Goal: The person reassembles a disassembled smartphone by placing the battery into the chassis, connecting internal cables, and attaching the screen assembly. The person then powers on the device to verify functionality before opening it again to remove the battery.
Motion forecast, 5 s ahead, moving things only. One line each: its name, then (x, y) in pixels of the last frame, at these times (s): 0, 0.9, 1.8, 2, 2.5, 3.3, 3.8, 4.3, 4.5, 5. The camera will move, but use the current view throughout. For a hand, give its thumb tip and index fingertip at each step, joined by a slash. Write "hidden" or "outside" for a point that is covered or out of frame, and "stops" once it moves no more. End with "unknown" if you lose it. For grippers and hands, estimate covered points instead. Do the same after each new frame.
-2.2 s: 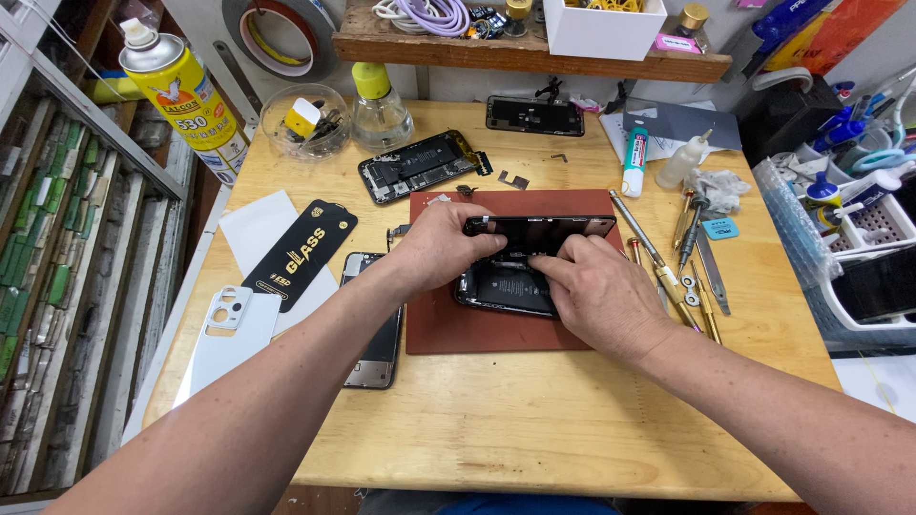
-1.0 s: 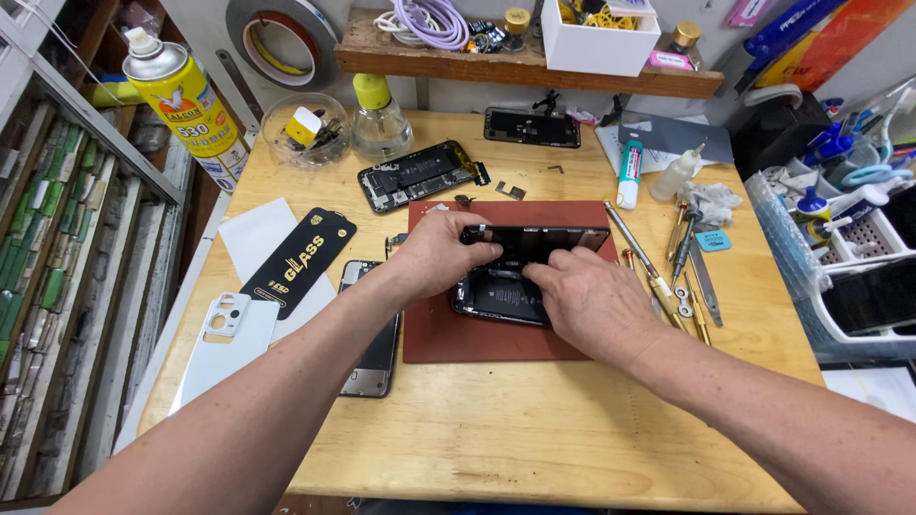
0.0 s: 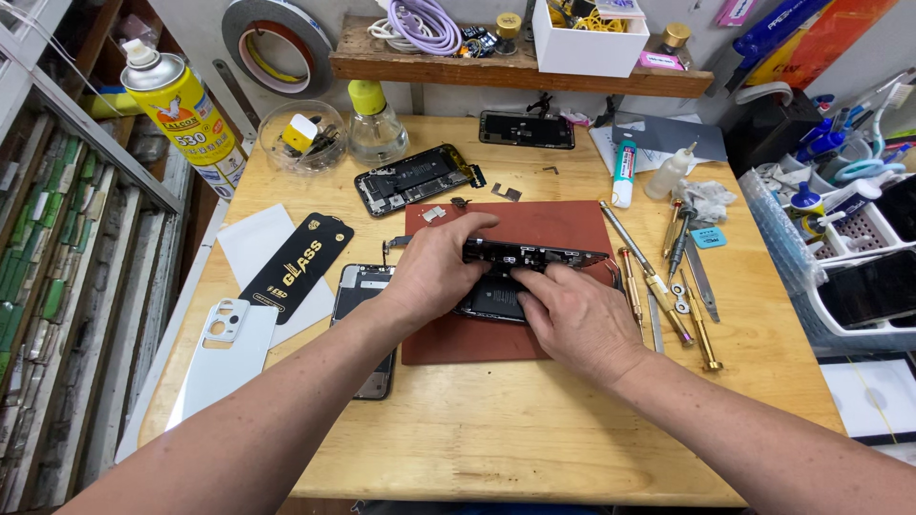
black smartphone with loose screen: (510, 282) (514, 276) (512, 277) (511, 279) (524, 296) (524, 278) (529, 252) (569, 236) (568, 241) (545, 255)
left hand: (487, 266)/(493, 219) (485, 271)/(479, 188) (486, 275)/(475, 187) (486, 276)/(476, 186) (503, 282)/(490, 243) (451, 245)/(460, 251) (451, 199)/(568, 211) (474, 185)/(639, 201) (470, 181)/(658, 221) (447, 202)/(619, 237)
right hand: (524, 301)/(519, 275) (519, 300)/(514, 284) (513, 301)/(513, 291) (512, 306)/(513, 288) (589, 260)/(595, 252) (524, 319)/(539, 242) (570, 209)/(567, 181) (633, 192)/(608, 143) (631, 195)/(599, 149) (602, 209)/(567, 172)

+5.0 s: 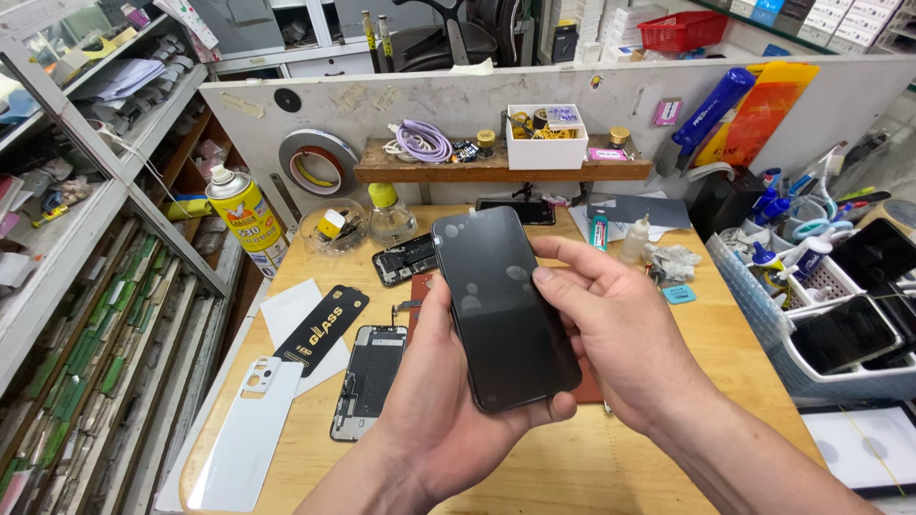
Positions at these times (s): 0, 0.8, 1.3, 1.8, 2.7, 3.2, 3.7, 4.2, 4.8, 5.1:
left hand: (432, 274)/(548, 291) (430, 274)/(538, 286) (424, 273)/(533, 287) (424, 276)/(530, 285) (438, 278)/(534, 298) (444, 278)/(538, 297) (449, 280)/(545, 313) stops
right hand: (543, 274)/(523, 250) (528, 272)/(509, 250) (527, 276)/(514, 253) (523, 281)/(512, 256) (522, 291)/(506, 271) (531, 291)/(514, 266) (533, 296)/(515, 272) (533, 302)/(518, 280) stops

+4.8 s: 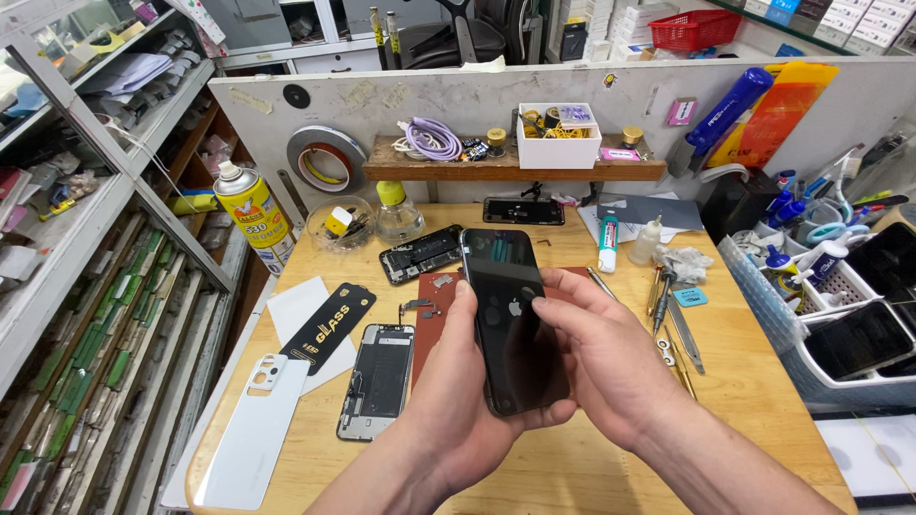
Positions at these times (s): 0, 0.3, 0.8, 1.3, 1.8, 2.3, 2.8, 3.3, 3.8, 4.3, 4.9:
black smartphone with loose screen: (514, 322) (514, 319) (513, 312) (506, 304) (510, 307) (516, 311) (505, 338) (499, 342) (494, 345) (495, 347) (485, 347)
left hand: (460, 281)/(555, 315) (460, 282)/(555, 312) (459, 276)/(554, 306) (473, 270)/(547, 289) (504, 297)/(534, 287) (499, 289)/(540, 294) (459, 311)/(512, 319) (489, 344)/(499, 323) (488, 342)/(487, 325) (487, 343)/(487, 320) (482, 330)/(474, 310)
right hand: (543, 300)/(527, 278) (544, 300)/(528, 277) (546, 290)/(527, 268) (491, 348)/(523, 243) (503, 346)/(529, 235) (513, 343)/(521, 243) (543, 343)/(515, 292) (549, 334)/(523, 293) (540, 333)/(513, 296) (541, 324)/(508, 297) (531, 335)/(496, 292)

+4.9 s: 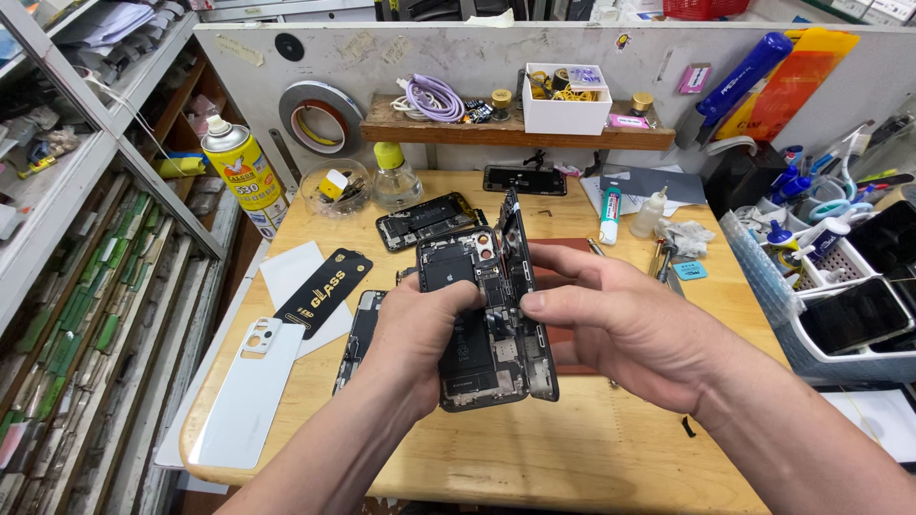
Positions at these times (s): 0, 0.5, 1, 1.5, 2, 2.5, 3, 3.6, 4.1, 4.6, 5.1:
left hand: (481, 296)/(473, 276) (474, 292)/(467, 277) (468, 275)/(469, 270) (478, 293)/(483, 276) (470, 303)/(481, 285) (474, 305)/(480, 286) (473, 307)/(482, 288) (472, 307)/(479, 285) (470, 302)/(478, 285) (466, 258)/(482, 266) (464, 251)/(473, 263)
right hand: (535, 298)/(497, 256) (521, 305)/(489, 260) (513, 307)/(483, 262) (536, 294)/(509, 256) (554, 295)/(516, 255) (555, 284)/(512, 258) (554, 281)/(511, 261) (550, 295)/(513, 262) (548, 295)/(513, 260) (533, 311)/(500, 262) (530, 317)/(500, 262)

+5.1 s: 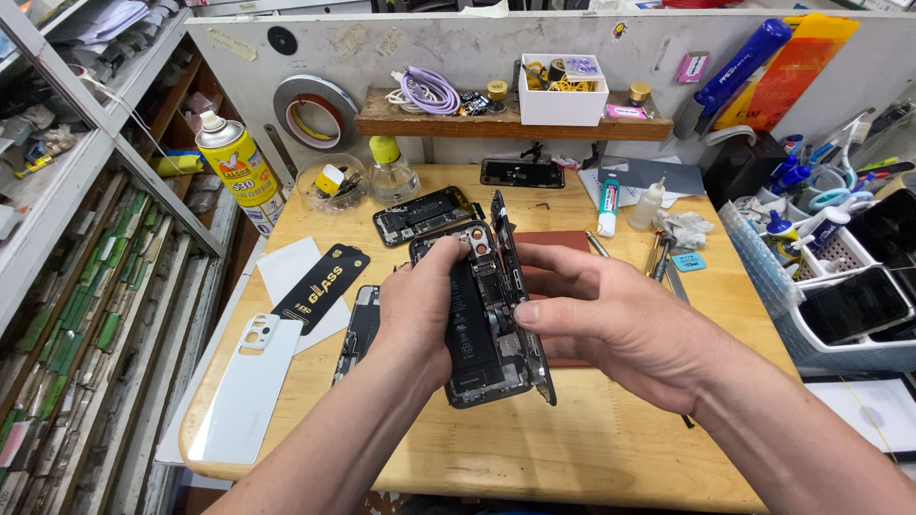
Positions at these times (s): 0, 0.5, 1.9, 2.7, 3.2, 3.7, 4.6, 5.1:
black smartphone with loose screen: (482, 308) (495, 302) (620, 299) (621, 293) (615, 293) (558, 289) (515, 280) (513, 274)
left hand: (461, 245)/(471, 257) (476, 267)/(479, 271) (585, 301)/(573, 240) (584, 314)/(549, 236) (579, 319)/(536, 236) (532, 284)/(527, 281) (500, 265)/(534, 273) (490, 255)/(525, 263)
right hand: (527, 310)/(497, 256) (536, 308)/(514, 256) (678, 272)/(587, 261) (680, 268)/(581, 256) (675, 271)/(577, 262) (583, 272)/(546, 273) (508, 296)/(548, 217) (527, 285)/(552, 222)

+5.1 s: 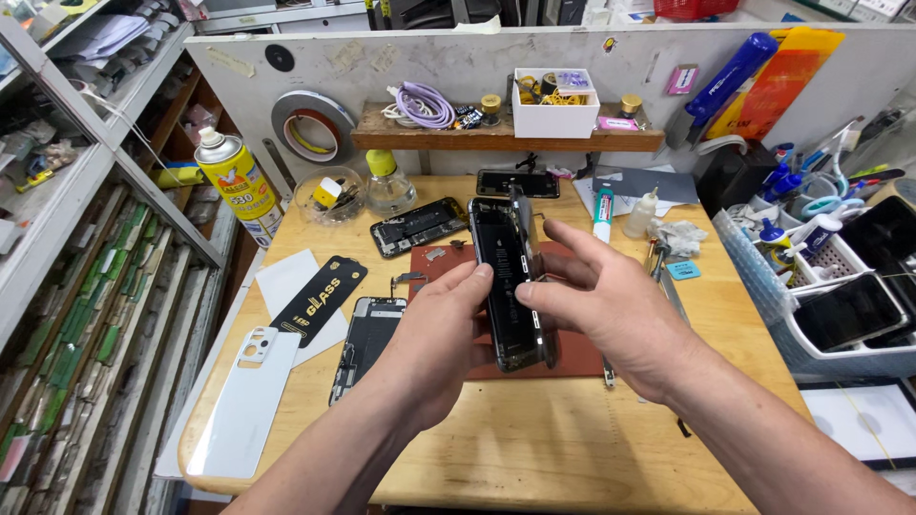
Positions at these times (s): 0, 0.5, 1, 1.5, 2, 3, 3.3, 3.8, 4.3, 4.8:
black smartphone with loose screen: (511, 283) (517, 286) (536, 273) (532, 266) (532, 270) (542, 282) (515, 279) (490, 263) (489, 268) (503, 268)
left hand: (487, 265)/(522, 272) (496, 299)/(510, 277) (512, 285)/(516, 262) (514, 291)/(515, 260) (509, 276)/(517, 262) (525, 291)/(526, 274) (498, 292)/(501, 272) (472, 277)/(477, 254) (473, 280)/(475, 259) (481, 270)/(487, 253)
right hand: (525, 294)/(549, 232) (566, 268)/(528, 240) (614, 239)/(564, 229) (602, 229)/(558, 235) (596, 240)/(559, 238) (594, 261)/(555, 244) (566, 260)/(530, 244) (543, 242)/(501, 225) (547, 245)/(504, 231) (568, 244)/(523, 222)

